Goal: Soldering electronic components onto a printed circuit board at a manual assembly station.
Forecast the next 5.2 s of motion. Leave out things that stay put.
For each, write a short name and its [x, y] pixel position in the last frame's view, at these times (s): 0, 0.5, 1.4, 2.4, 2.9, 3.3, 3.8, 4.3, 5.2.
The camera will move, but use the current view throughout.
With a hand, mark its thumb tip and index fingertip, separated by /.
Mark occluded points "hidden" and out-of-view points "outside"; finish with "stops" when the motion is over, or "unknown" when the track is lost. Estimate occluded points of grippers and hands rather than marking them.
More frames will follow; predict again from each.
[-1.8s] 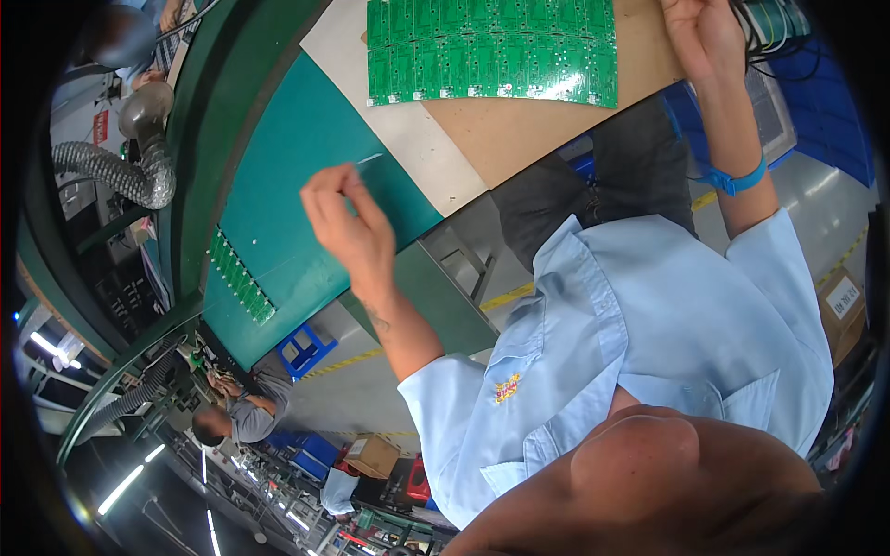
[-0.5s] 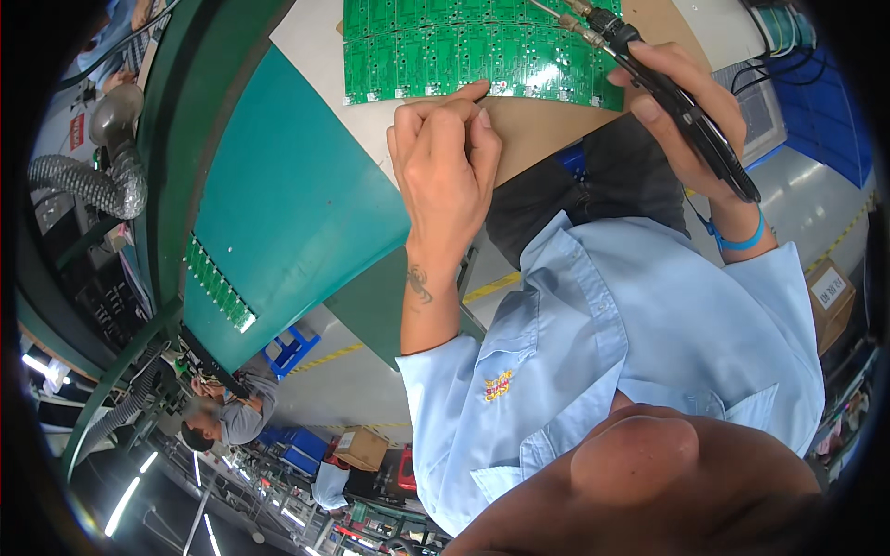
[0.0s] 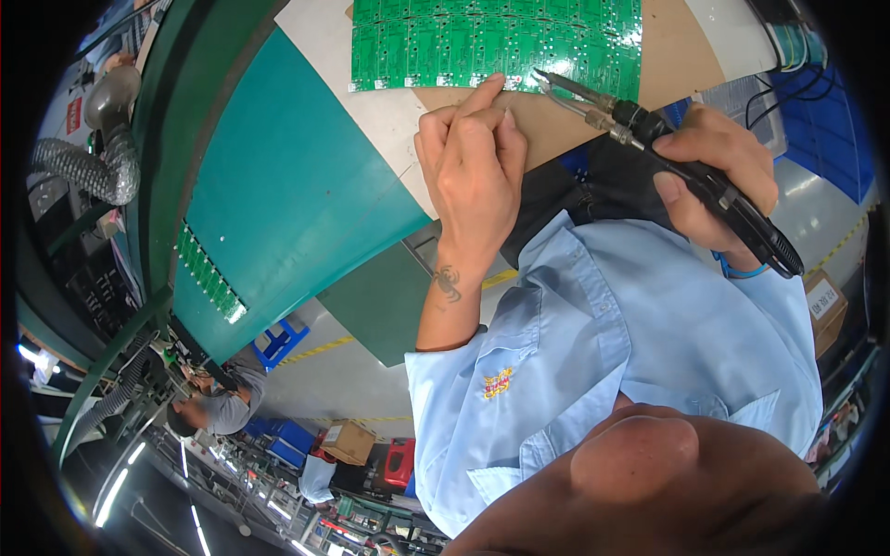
black soldering iron: [670, 150] [643, 158] [634, 156] [638, 156] [646, 155] [762, 68] [785, 46] hidden hidden
thin silver solder wire: hidden [504, 110] [503, 106] [504, 105] [503, 106] [404, 175] [261, 245] [238, 215] [238, 215]
left hand: [506, 124]/[505, 120] [508, 128]/[506, 128] [508, 127]/[507, 128] [510, 123]/[506, 129] [508, 126]/[508, 130] [502, 119]/[502, 122] [481, 125]/[473, 121] [426, 133]/[408, 109] [496, 109]/[500, 87]
right hand: [655, 181]/[659, 142] [630, 181]/[631, 151] [626, 181]/[628, 150] [626, 187]/[624, 153] [637, 182]/[640, 148] [730, 57]/[737, 33] [765, 14]/outside outside [551, 93]/[542, 76]

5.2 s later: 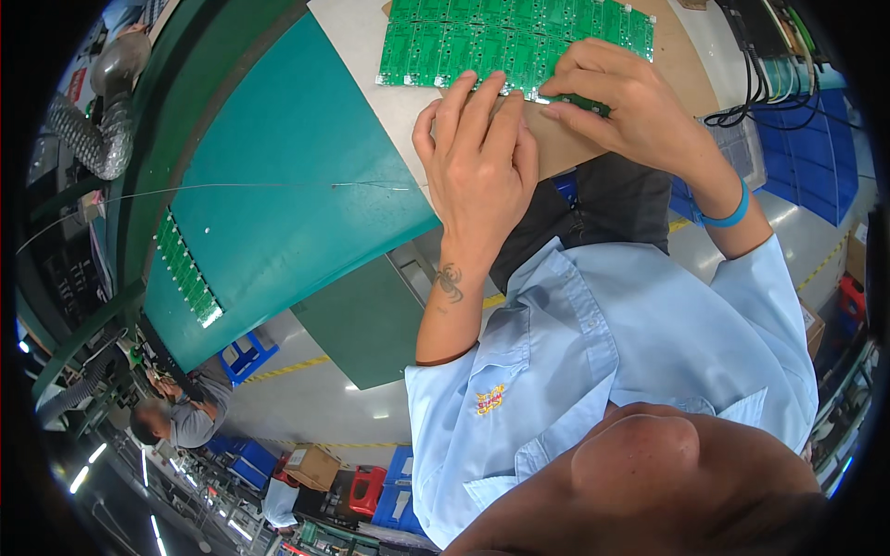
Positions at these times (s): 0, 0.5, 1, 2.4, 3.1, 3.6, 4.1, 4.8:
green circuit board panel: [515, 36] [515, 36] [515, 36] [515, 36] [515, 36] [515, 36] [515, 36] [522, 91]
left hand: [515, 121]/[521, 99] [511, 117]/[516, 99] [511, 119]/[516, 100] [503, 123]/[499, 87] [498, 124]/[495, 90] [496, 125]/[493, 90] [501, 122]/[497, 88] [528, 174]/[519, 151]
right hand: [568, 110]/[562, 93] [563, 106]/[567, 94] [559, 107]/[563, 98] [552, 109]/[554, 105] [573, 113]/[577, 105] [537, 114]/[543, 109] [555, 105]/[566, 100] [651, 32]/[658, 27]

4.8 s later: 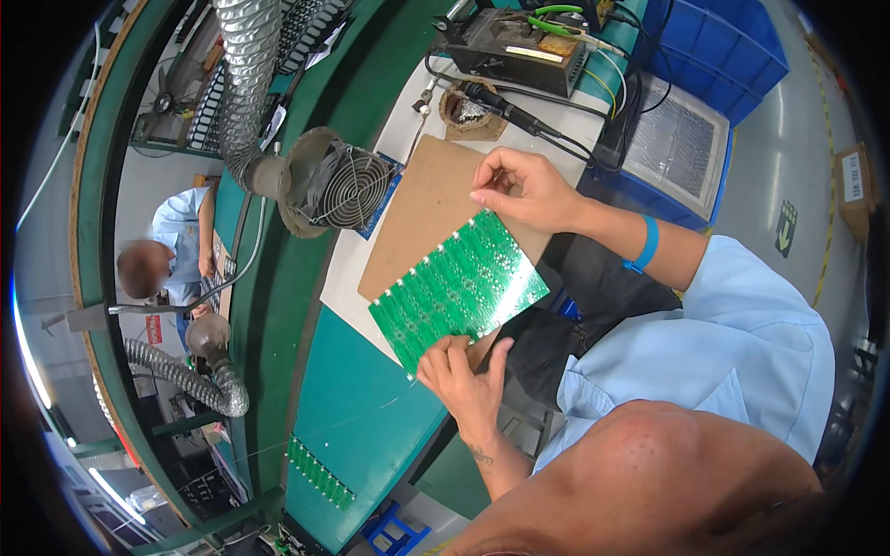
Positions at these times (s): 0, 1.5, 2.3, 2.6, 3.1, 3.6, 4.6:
green circuit board panel: [458, 293] [362, 344] [380, 344] [352, 331] [277, 288] hidden hidden
left hand: [491, 342]/[471, 336] [326, 383]/[337, 368] [345, 377]/[361, 352] [331, 374]/[340, 349] [275, 323]/[287, 304] [371, 469]/[363, 466] [340, 510]/[348, 500]
right hand: [484, 196]/[484, 188] [487, 186]/[474, 179] [488, 188]/[477, 180] [487, 192]/[476, 185] [488, 195]/[478, 189] [487, 187]/[481, 182] [502, 159]/[495, 151]

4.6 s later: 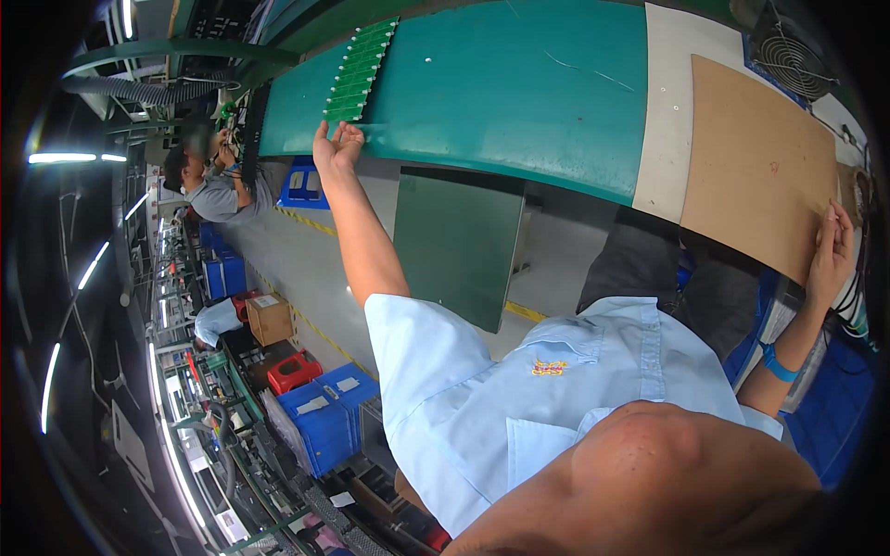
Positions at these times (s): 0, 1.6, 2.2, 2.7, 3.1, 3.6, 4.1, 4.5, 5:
green circuit board panel: [359, 72] [738, 131] [757, 189] [756, 179] [740, 177] [768, 186] [782, 200] [757, 191] [768, 202]
left hand: [325, 123]/[341, 123] [645, 139]/[636, 108] [666, 156]/[672, 146] [660, 152]/[668, 139] [666, 153]/[668, 133] [664, 150]/[665, 131] [665, 150]/[669, 130] [660, 161]/[681, 147] [589, 88]/[607, 77]
right hand: [827, 217]/[827, 205] [846, 252]/[844, 196] [851, 275]/[848, 212] [848, 270]/[846, 212] unknown

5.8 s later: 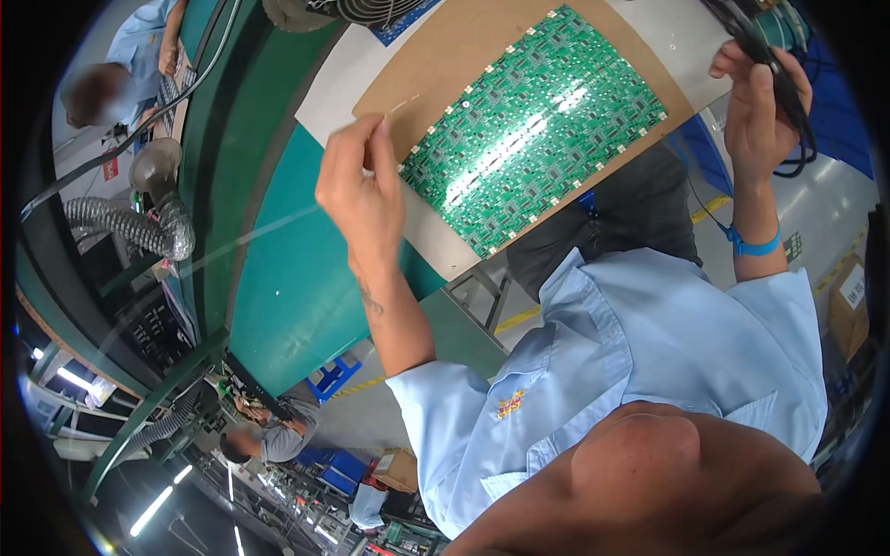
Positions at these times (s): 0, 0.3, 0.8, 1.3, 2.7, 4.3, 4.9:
black soldering iron: [765, 58] [751, 43] [607, 114] [573, 128] [560, 116] [537, 99] [534, 93]
thin silver solder wire: [271, 227] [244, 176] [263, 168] [272, 155] [269, 154] hidden [277, 166]
left hand: [384, 137]/[379, 125] [382, 117]/[382, 110] [438, 109]/[437, 106] [444, 104]/[446, 101] [445, 107]/[446, 104] unknown
right hand: [756, 65]/[737, 22] [753, 61]/[744, 23] [628, 165]/[615, 112] [580, 170]/[570, 130] [577, 161]/[564, 124] [568, 152]/[554, 119] [571, 155]/[561, 117]

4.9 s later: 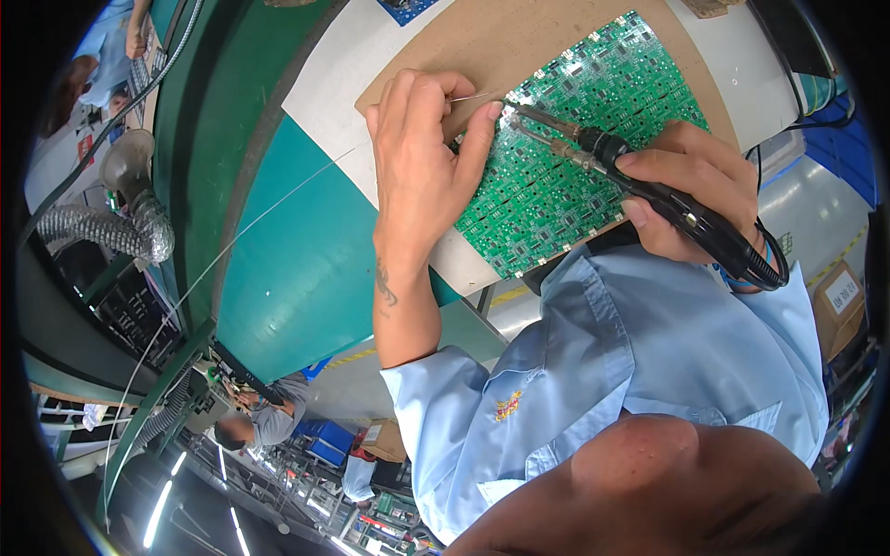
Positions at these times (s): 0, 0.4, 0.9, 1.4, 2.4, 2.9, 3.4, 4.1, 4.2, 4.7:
green circuit board panel: [576, 146] [576, 146] [576, 146] [576, 146] [585, 153] [592, 178] [598, 178] [592, 176] stops
black soldering iron: [642, 175] [678, 177] [788, 110] [785, 25] [795, 82] stops
thin silver solder wire: [275, 206] [265, 209] [279, 211] [232, 225] [288, 252] [313, 267] [295, 255] [322, 268] [318, 267] [263, 262]
left hand: [491, 110]/[470, 98] [485, 112]/[465, 95] [474, 108]/[450, 95] [377, 96]/[347, 93] [501, 157]/[467, 138] [482, 175]/[472, 167] [481, 169]/[474, 168] [478, 168]/[475, 165] stops
right hand: [631, 208]/[627, 162] [663, 205]/[664, 157] [789, 102]/[794, 64] unknown

